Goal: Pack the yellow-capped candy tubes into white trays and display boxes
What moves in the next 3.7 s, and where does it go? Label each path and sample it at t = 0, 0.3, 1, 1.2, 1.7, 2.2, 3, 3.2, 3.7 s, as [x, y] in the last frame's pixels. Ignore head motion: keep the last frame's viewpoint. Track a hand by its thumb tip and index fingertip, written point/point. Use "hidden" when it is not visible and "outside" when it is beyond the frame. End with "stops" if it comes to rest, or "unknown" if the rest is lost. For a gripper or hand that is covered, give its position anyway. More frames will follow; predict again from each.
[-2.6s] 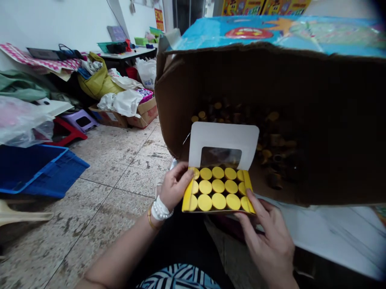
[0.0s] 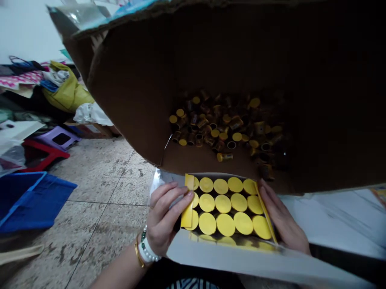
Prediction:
yellow display box of candy tubes: [226, 209] [227, 207] [223, 203] [222, 200] [224, 205] [223, 203] [228, 210] [229, 215] [228, 228]
left hand: [192, 228]/[192, 197] [200, 211]/[194, 189] [206, 200]/[200, 169] [209, 201]/[203, 168] [210, 207]/[199, 174] [209, 201]/[202, 172] [208, 209]/[205, 175] [209, 218]/[207, 181] [209, 243]/[205, 197]
right hand: [256, 227]/[263, 188] [266, 241]/[261, 191] [249, 206]/[247, 179] [248, 208]/[248, 174] [249, 215]/[248, 183] [251, 214]/[248, 184] [255, 236]/[243, 195] [257, 248]/[242, 193] [252, 260]/[238, 199]

